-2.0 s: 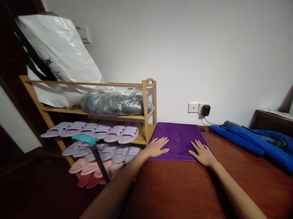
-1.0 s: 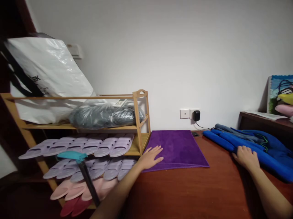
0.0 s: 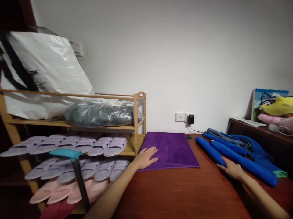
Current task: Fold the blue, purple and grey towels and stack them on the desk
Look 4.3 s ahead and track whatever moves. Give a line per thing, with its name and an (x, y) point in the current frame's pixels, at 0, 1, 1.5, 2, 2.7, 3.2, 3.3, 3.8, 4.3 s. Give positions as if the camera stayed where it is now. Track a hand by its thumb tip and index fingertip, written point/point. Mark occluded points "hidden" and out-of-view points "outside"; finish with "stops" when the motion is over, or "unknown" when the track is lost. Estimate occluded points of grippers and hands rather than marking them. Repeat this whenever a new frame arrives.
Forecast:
blue towel: (213, 155) outside outside outside outside outside outside outside outside
left hand: (158, 159)/(159, 150) outside outside outside outside/(153, 211) outside/(145, 203) outside/(145, 203) outside/(153, 214) outside
right hand: (220, 165)/(220, 158) (232, 210)/(234, 214) (214, 188)/(220, 196) outside/(156, 214) (154, 205)/(158, 209) (149, 207)/(155, 210) (148, 209)/(155, 210) (155, 210)/(158, 213) (230, 213)/outside

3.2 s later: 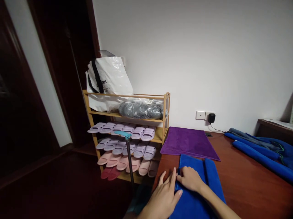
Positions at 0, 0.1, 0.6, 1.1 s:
blue towel: (199, 190) (199, 190) (199, 191) (209, 194)
left hand: (181, 192)/(177, 167) (181, 192)/(177, 167) (184, 196)/(183, 175) (187, 200)/(183, 179)
right hand: (178, 173)/(182, 177) (178, 174)/(181, 177) (183, 176)/(184, 179) (245, 193)/(251, 201)

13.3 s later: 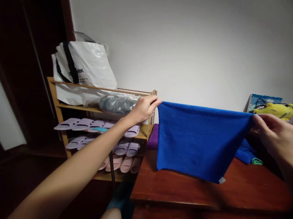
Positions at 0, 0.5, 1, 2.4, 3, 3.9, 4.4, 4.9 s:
blue towel: (198, 140) (197, 169) (182, 170) (179, 177) (179, 189) (181, 190) (181, 195) (182, 205)
purple towel: (153, 137) (153, 137) (153, 137) (172, 137) (173, 148) (173, 153) stops
left hand: (160, 101)/(157, 108) (148, 117)/(143, 127) (159, 133)/(157, 138) (171, 157)/(169, 148) (163, 166)/(164, 160) (160, 163)/(157, 164) (159, 168)/(157, 168) (155, 179)/(154, 180)
right hand: (254, 118)/(251, 119) (258, 142)/(255, 141) (202, 140)/(205, 146) (184, 158)/(184, 150) (195, 174)/(194, 169) (205, 175)/(205, 178) (214, 184)/(207, 179) (222, 207)/(213, 193)

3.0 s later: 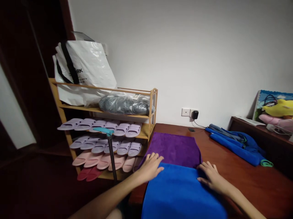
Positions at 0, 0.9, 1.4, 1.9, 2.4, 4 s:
blue towel: (181, 193) (183, 195) (183, 201) (183, 212) (189, 192) (176, 167)
left hand: (163, 168)/(164, 162) (161, 166)/(157, 166) (159, 170)/(157, 170) (155, 182)/(153, 184) (143, 143)/(143, 147) unknown
right hand: (197, 178)/(196, 171) (209, 179)/(209, 182) (218, 190)/(212, 183) (228, 216)/(218, 199) (247, 171)/(243, 164) (189, 137)/(192, 141)

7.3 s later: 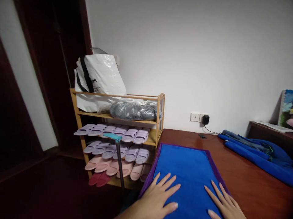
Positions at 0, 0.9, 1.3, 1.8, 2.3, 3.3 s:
blue towel: (185, 179) (183, 156) (181, 146) stops
purple towel: (184, 178) (183, 155) (181, 146) stops
left hand: (177, 209)/(182, 186) (180, 165)/(181, 156) unknown
right hand: (208, 213)/(205, 188) (196, 169)/(196, 158) (192, 157)/(192, 149) unknown

